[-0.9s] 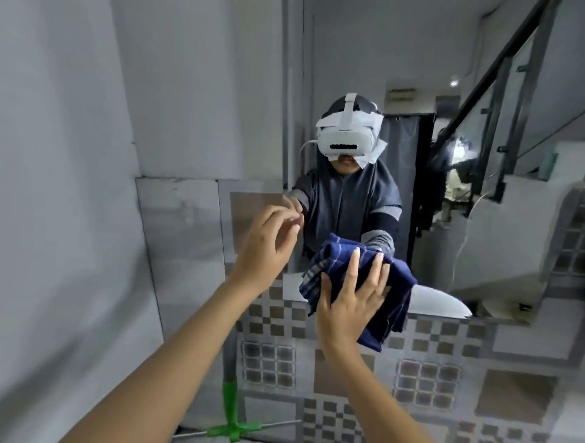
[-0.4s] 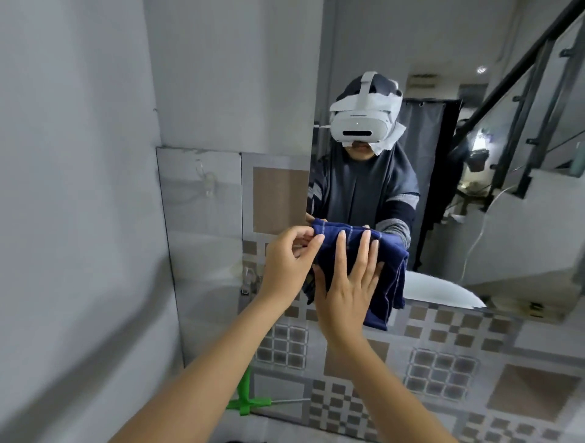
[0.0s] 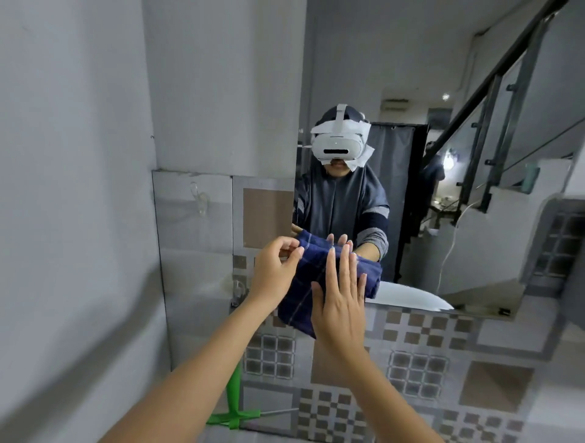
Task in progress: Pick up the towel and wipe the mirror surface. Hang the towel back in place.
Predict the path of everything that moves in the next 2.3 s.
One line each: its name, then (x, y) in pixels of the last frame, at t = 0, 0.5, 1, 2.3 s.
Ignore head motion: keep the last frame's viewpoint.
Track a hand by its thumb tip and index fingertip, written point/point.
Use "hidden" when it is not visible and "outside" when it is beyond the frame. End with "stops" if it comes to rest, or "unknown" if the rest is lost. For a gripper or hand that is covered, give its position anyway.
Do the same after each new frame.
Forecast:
dark blue plaid towel: (322, 279) (272, 384) outside (197, 231)
left hand: (301, 245)/(301, 242) (278, 299)/(285, 297) (249, 406)/(254, 399) (181, 188)/(187, 182)
right hand: (318, 280)/(334, 249) (283, 313)/(272, 300) (264, 379)/(268, 381) (216, 194)/(211, 195)

